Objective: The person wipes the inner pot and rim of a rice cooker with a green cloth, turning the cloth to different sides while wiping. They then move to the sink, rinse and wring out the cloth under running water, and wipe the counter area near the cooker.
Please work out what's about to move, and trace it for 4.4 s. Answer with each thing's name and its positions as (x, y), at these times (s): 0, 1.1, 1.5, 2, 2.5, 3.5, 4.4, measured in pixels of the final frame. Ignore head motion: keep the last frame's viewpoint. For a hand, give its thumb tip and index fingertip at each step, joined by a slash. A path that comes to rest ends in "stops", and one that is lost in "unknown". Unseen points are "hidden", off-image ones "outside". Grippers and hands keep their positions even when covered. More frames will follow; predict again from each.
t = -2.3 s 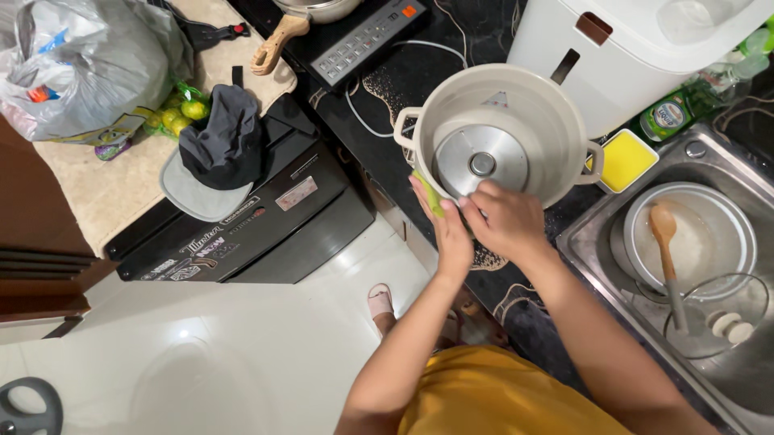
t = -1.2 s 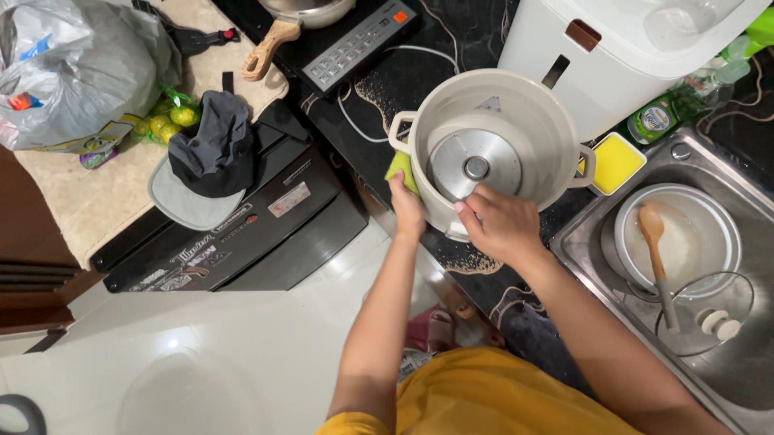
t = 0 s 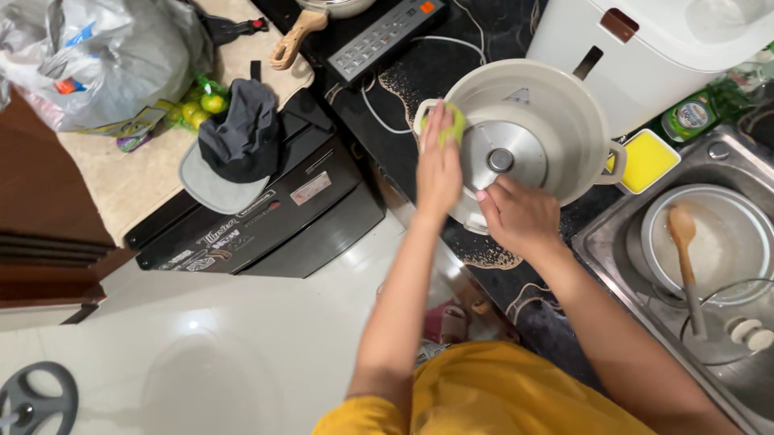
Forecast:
green cloth: (451, 123) (439, 170) (465, 211) (507, 220) (548, 196) (508, 228) (503, 233)
white rice cooker: (522, 141) (509, 145) (510, 147) (510, 147) (510, 147) (505, 143) (502, 140)
left hand: (448, 137)/(450, 107) (450, 189)/(447, 151) (441, 196)/(464, 160) (486, 198)/(498, 191) (463, 203)/(459, 181) (476, 210)/(461, 190) (473, 204)/(461, 188)
right hand: (480, 194)/(490, 196) (480, 191)/(492, 202) (537, 180)/(501, 170) (532, 222)/(516, 208) (555, 225)/(544, 194) (502, 246)/(497, 218) (496, 252)/(497, 220)

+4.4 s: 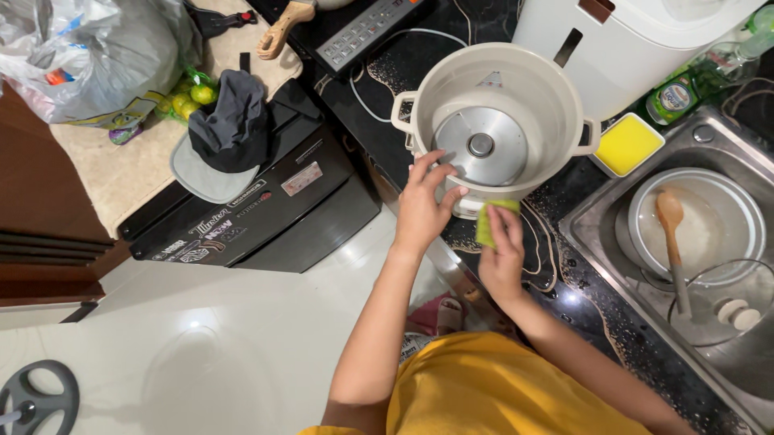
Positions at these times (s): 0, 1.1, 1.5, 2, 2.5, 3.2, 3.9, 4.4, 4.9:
green cloth: (496, 220) (478, 216) (498, 231) (553, 242) (509, 238) (590, 223) (560, 251) (572, 248) (570, 265)
left hand: (466, 189)/(454, 174) (468, 192)/(457, 175) (468, 192)/(458, 175) (470, 197)/(455, 167) (479, 205)/(481, 189) (477, 207)/(485, 191) (531, 226)/(523, 209) (569, 253)/(568, 233) (528, 247)/(550, 224)
right hand: (489, 239)/(490, 206) (478, 242)/(463, 219) (501, 240)/(498, 218) (612, 233)/(566, 222) (535, 227)/(515, 219) (626, 223)/(597, 197) (605, 248)/(572, 233) (589, 250)/(571, 223) (638, 214)/(632, 181)

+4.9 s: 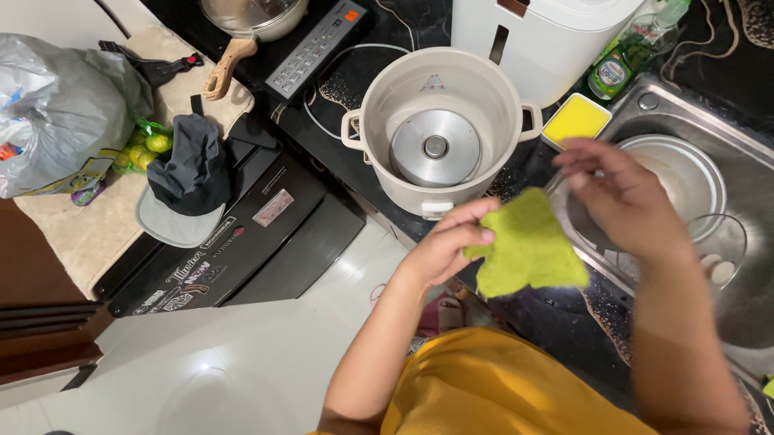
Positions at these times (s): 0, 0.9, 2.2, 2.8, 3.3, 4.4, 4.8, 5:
green cloth: (527, 245) (502, 219) (475, 207) (463, 200) (494, 171) (380, 112) (408, 80) (411, 162)
left hand: (484, 235)/(503, 209) (466, 223)/(459, 189) (447, 197)/(432, 171) (444, 184)/(451, 183) (409, 149)/(385, 120) (384, 124)/(354, 108) stops
right hand: (579, 185)/(570, 154) (534, 215)/(530, 228) (515, 189)/(504, 175) (536, 174)/(547, 154) (496, 191)/(503, 147) (383, 122)/(373, 115) (415, 66)/(408, 67) (396, 155)/(386, 163)

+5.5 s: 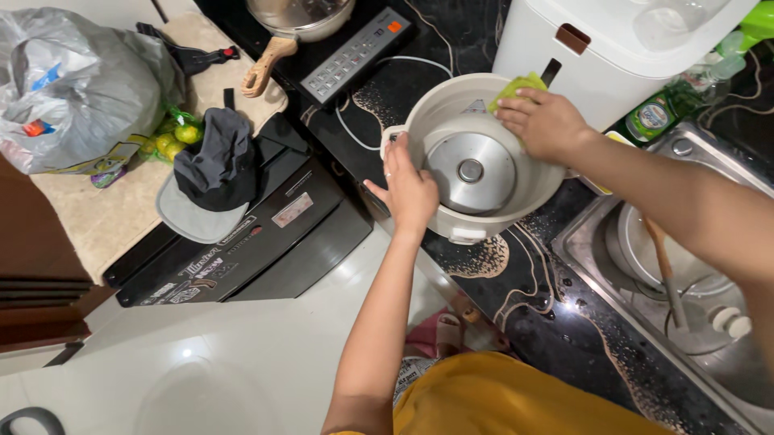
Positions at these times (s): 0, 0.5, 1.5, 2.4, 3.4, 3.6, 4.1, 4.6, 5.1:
green cloth: (518, 92) (455, 199) (515, 179) (487, 193) (515, 229) (534, 221) (531, 205) (532, 196) (535, 253)
left hand: (419, 177)/(403, 136) (417, 158)/(402, 136) (415, 156)/(404, 136) (414, 166)/(403, 135) (514, 197)/(511, 187) (510, 198)/(509, 186) (509, 203)/(510, 190) (505, 202)/(507, 195) (510, 251)/(489, 225)
right hand: (520, 147)/(500, 120) (437, 188)/(423, 193) (522, 184)/(520, 181) (502, 192)/(491, 179) (519, 227)/(524, 207) (530, 230)/(546, 214) (531, 207)/(543, 187) (531, 194)/(534, 174) (558, 246)/(532, 231)

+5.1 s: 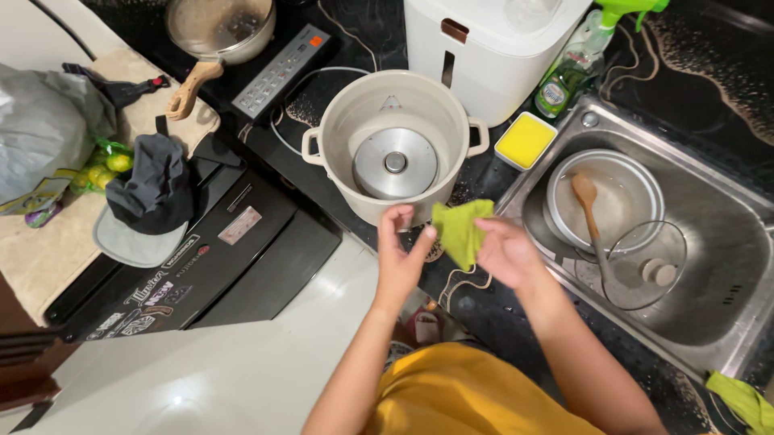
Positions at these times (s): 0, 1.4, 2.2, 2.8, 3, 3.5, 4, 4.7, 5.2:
green cloth: (462, 230) (342, 188) (352, 100) (332, 159) (338, 190) (407, 186) (333, 80) (461, 123) (459, 199)
white rice cooker: (394, 145) (389, 149) (391, 147) (390, 149) (385, 152) (379, 143) (395, 157) (379, 149) (390, 156)
left hand: (431, 228)/(410, 206) (359, 213)/(337, 186) (347, 115)/(343, 84) (347, 181)/(324, 153) (337, 199)/(324, 172) (387, 178)/(366, 148) (344, 182)/(331, 143) (333, 181)/(322, 145) (334, 184)/(311, 140)
right hand: (480, 220)/(458, 210) (382, 224)/(370, 203) (385, 224)/(363, 196) (389, 221)/(369, 200) (383, 217)/(367, 196) (421, 172)/(409, 163) (360, 102)/(324, 90) (459, 160)/(454, 126) (455, 212)/(467, 185)

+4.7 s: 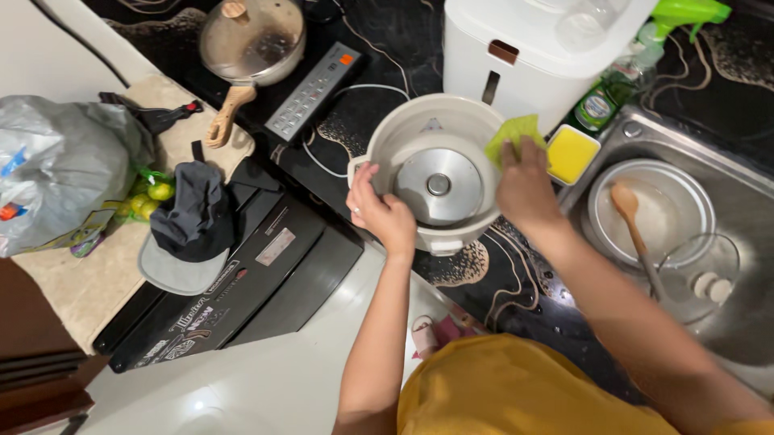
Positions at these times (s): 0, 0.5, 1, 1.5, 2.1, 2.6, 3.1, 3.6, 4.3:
green cloth: (515, 138) (516, 215) (499, 207) (465, 256) (381, 262) (386, 234) (387, 220) (365, 189) (480, 259)
left hand: (387, 203)/(377, 168) (386, 205)/(364, 163) (385, 203)/(367, 159) (385, 191)/(363, 159) (363, 267)/(374, 245) (399, 234)/(385, 218) (399, 233)/(381, 214) (373, 208)/(370, 190) (443, 251)/(457, 231)
right hand: (513, 175)/(507, 141) (514, 230)/(522, 200) (496, 210)/(498, 191) (470, 257)/(468, 234) (433, 248)/(424, 229) (427, 245)/(415, 222) (426, 246)/(414, 221) (422, 250)/(411, 222) (498, 262)/(493, 228)

